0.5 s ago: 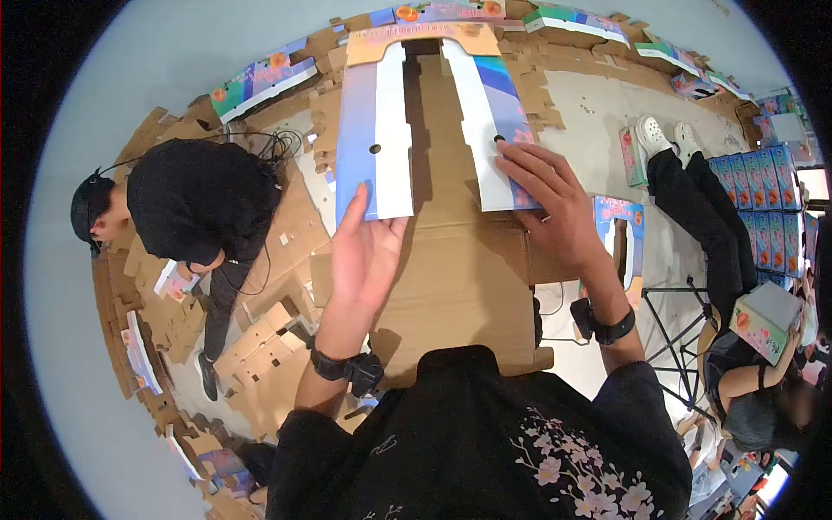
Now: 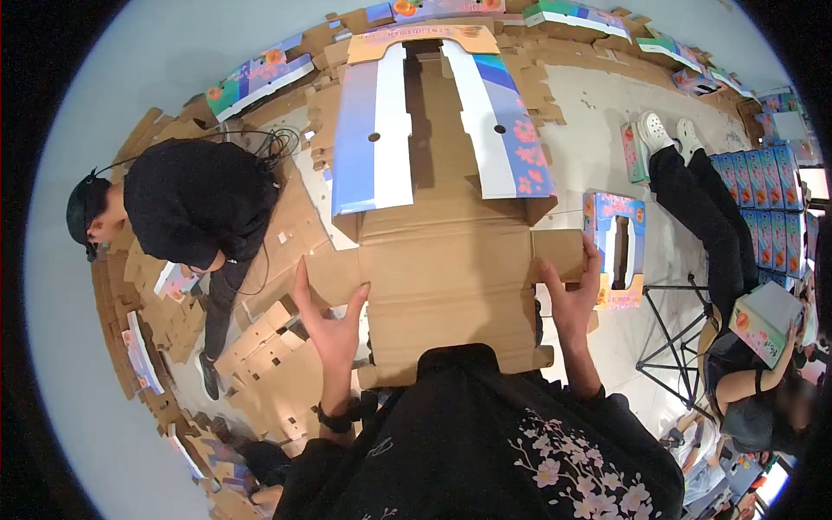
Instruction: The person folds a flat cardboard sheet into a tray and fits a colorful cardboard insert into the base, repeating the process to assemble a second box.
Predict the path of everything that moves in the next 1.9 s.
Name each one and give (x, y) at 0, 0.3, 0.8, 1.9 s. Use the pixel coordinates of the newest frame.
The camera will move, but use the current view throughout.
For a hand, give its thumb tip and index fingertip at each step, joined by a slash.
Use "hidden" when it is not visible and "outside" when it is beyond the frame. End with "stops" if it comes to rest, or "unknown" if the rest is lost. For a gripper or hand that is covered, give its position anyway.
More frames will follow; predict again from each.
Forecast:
colorful printed cardboard box: (442, 198) (447, 189) (448, 172) (457, 191)
left hand: (366, 291)/(302, 263) (390, 296)/(379, 262) (389, 233)/(353, 196) (375, 302)/(332, 244)
right hand: (544, 264)/(575, 234) (524, 280)/(528, 242) (520, 225)/(544, 203) (545, 290)/(574, 231)

